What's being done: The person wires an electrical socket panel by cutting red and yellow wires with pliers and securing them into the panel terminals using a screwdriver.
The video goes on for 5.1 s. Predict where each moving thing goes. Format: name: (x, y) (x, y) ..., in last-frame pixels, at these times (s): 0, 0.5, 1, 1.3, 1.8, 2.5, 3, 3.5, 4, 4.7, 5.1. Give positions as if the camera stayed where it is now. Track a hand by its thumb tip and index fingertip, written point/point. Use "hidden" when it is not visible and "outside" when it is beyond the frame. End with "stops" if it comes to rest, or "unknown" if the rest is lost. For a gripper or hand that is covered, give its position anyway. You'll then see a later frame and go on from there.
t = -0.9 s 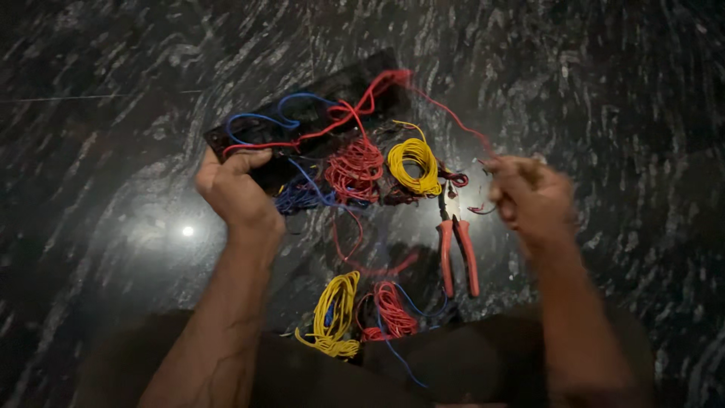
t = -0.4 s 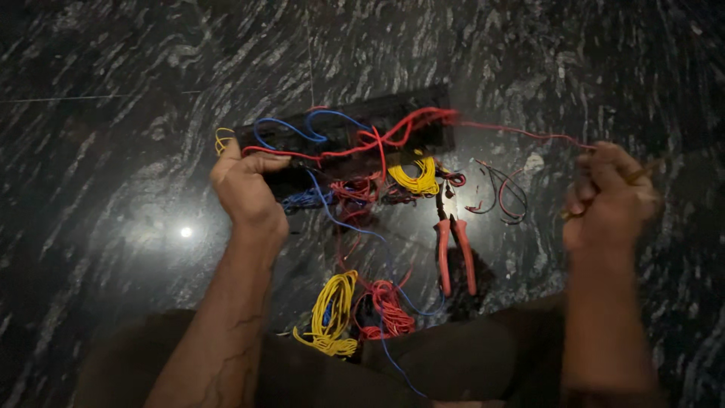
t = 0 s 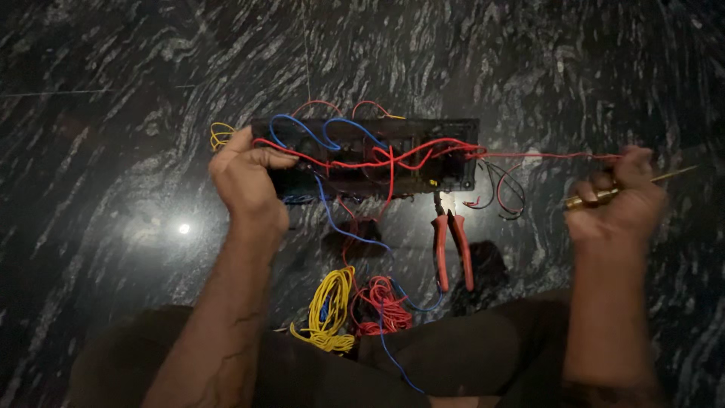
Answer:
black socket panel with attached wires: (365, 159) (350, 141) (364, 158) (387, 169) (398, 164) (397, 165) (396, 166) (396, 168) (396, 170) (396, 168) (392, 164)
yellow-handled screwdriver: (617, 190) (498, 205) (488, 207) stops
left hand: (265, 151)/(277, 132) (267, 154)/(251, 122) (289, 165)/(288, 147) (314, 172)/(311, 150) (305, 160)/(320, 146) (315, 143)/(327, 145) (315, 146)/(326, 143) (317, 147)/(328, 147) (314, 146)/(327, 148) (300, 142)/(324, 147) (282, 134)/(307, 171)
right hand: (634, 149)/(632, 155) (566, 163)/(487, 163) (487, 174)/(490, 165) (496, 159)/(470, 178) (502, 156)/(475, 168) (500, 156)/(474, 170) stops

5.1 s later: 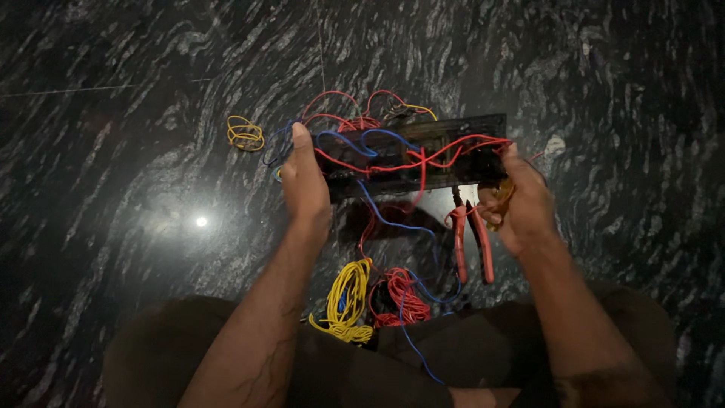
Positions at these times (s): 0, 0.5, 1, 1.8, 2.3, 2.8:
black socket panel with attached wires: (408, 155) (363, 188) (340, 177) (344, 180) (357, 173) (377, 166)
yellow-handled screwdriver: (503, 201) (471, 234) (438, 269) (424, 266) (420, 263) hidden
left hand: (297, 127)/(322, 164) (259, 116)/(293, 127) (237, 110)/(318, 104) (252, 109)/(324, 109) (298, 115)/(347, 115) (380, 143)/(372, 100)
right hand: (515, 147)/(491, 159) (438, 233)/(428, 211) (431, 251)/(388, 263) (424, 264)/(390, 269) (417, 278)/(388, 263) (379, 269)/(394, 239)

